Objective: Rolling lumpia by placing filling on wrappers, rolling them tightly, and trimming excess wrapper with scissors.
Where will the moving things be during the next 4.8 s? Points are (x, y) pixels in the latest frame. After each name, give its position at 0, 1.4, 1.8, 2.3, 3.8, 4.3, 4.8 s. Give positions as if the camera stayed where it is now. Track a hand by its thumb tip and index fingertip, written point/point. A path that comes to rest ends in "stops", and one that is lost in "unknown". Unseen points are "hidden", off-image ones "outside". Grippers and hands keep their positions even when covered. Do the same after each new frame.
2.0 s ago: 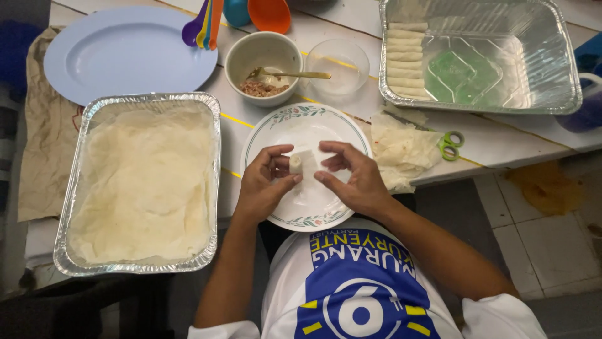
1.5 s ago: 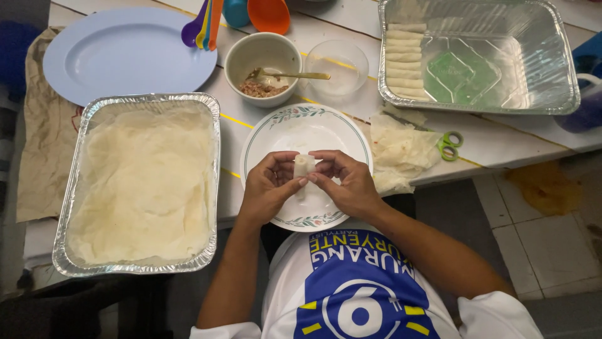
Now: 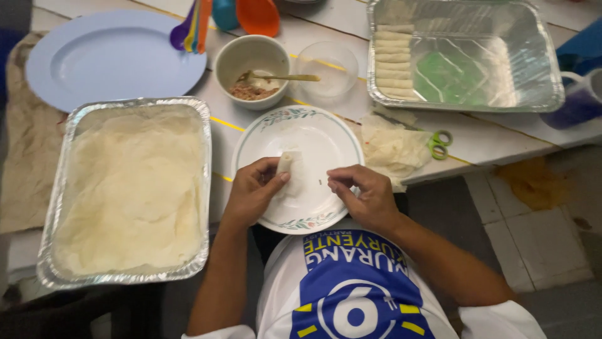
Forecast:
partly rolled lumpia: (287, 172) (299, 174) (299, 179) (299, 180) (294, 179) stops
green-handled scissors: (434, 143) (434, 143) (434, 143) (434, 143) (437, 145) (440, 148) (449, 150)
left hand: (290, 175)/(290, 162) (303, 181)/(300, 162) (307, 188)/(303, 168) (304, 186)/(305, 170) (293, 177)/(296, 164) stops
right hand: (333, 182)/(328, 172) (372, 180)/(375, 174) (308, 183)/(306, 173) (309, 177)/(304, 174) (440, 153)/(443, 138) (458, 167)/(458, 143) (469, 167)/(465, 149)

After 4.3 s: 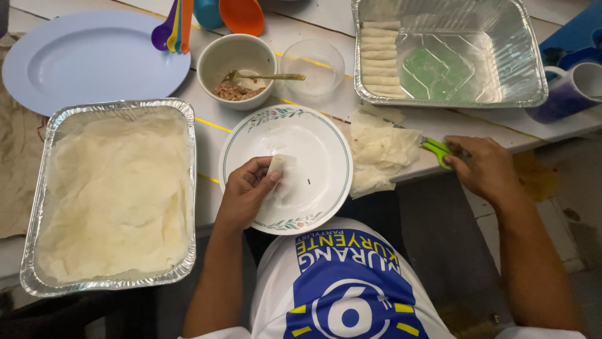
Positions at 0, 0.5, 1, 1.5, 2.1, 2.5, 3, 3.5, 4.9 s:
green-handled scissors: (429, 144) (439, 146) (447, 148) (479, 154) (385, 194) (331, 196) (324, 201) (322, 201) (319, 207)
right hand: (447, 163)/(447, 139) (458, 163)/(454, 145) (464, 164)/(463, 136) (491, 177)/(498, 152) (387, 228)/(382, 196) (346, 226)/(336, 202) (344, 229)/(331, 207) (346, 229)/(332, 208) (342, 235)/(328, 217)

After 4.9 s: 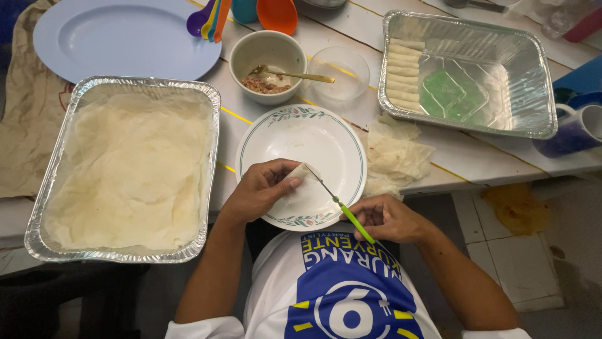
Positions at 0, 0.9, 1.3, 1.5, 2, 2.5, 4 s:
green-handled scissors: (341, 206) (338, 206) (337, 206) (336, 207) (337, 208) (337, 206) (438, 157)
left hand: (301, 181)/(308, 170) (302, 185)/(310, 177) (302, 186)/(310, 176) (303, 186)/(310, 179) (303, 188)/(312, 182) (308, 189)/(318, 185) (292, 165)/(293, 159)
right hand: (355, 239)/(341, 220) (351, 238)/(337, 220) (348, 239)/(335, 220) (348, 240)/(335, 221) (349, 242)/(336, 221) (350, 238)/(337, 219) (446, 182)/(450, 159)

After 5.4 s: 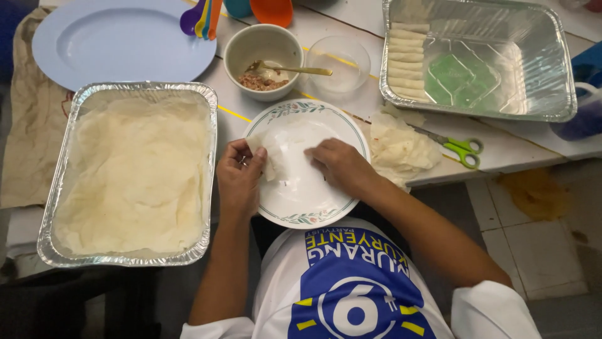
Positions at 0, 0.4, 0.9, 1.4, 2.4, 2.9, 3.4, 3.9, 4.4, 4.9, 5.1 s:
partly rolled lumpia: (263, 158) (266, 158) (281, 160) (284, 158) (281, 157) (281, 158) (289, 159) (297, 159) (298, 162) stops
left hand: (260, 149)/(253, 143) (263, 149)/(255, 142) (277, 153)/(269, 145) (283, 151)/(275, 144) (278, 150)/(270, 142) (279, 152)/(272, 143) (286, 152)/(280, 143) (297, 152)/(287, 142) (291, 154)/(282, 134) (288, 155)/(293, 151) (289, 156)/(293, 151)
right hand: (311, 162)/(307, 154) (301, 142)/(299, 139) (395, 124)/(390, 124) (318, 141)/(316, 135) (300, 138)/(299, 134) (345, 117)/(349, 118) (352, 130)/(346, 126) (303, 154)/(298, 132) (302, 155)/(294, 139) (327, 145)/(315, 140) (360, 124)/(350, 116)

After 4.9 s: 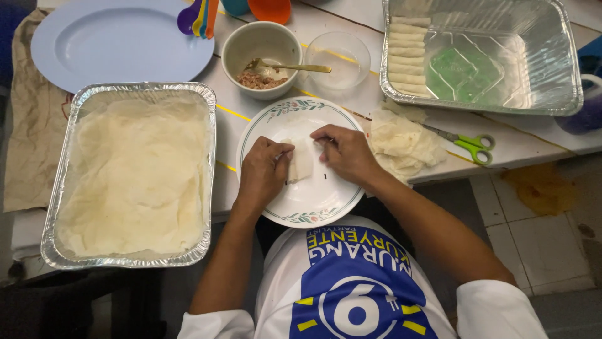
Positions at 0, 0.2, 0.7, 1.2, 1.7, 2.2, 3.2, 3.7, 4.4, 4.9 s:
right hand: (325, 143)/(313, 138) (358, 120)/(347, 113) (398, 127)/(397, 122) (405, 118)/(398, 116) (400, 121)/(391, 113) (368, 112)/(360, 104) (325, 106)/(338, 78) (318, 96)/(336, 75) (292, 190)/(296, 145) (292, 189)/(301, 139)

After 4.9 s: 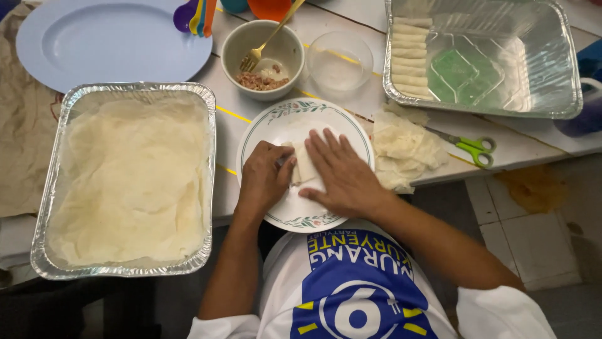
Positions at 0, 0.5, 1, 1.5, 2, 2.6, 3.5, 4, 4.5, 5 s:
left hand: (293, 158)/(290, 150) (293, 158)/(290, 149) (292, 158)/(289, 150) (290, 161)/(290, 151) (291, 158)/(290, 150) (291, 159)/(290, 150) (290, 158)/(289, 150) (293, 159)/(290, 151) (292, 160)/(289, 152) (291, 158)/(276, 139)
right hand: (296, 195)/(305, 142) (291, 221)/(301, 169) (301, 214)/(313, 159) (314, 100)/(335, 85) (315, 156)/(317, 121) (290, 187)/(300, 140) (290, 225)/(303, 171) (292, 224)/(308, 168) (298, 188)/(298, 181) (296, 183)/(300, 182)

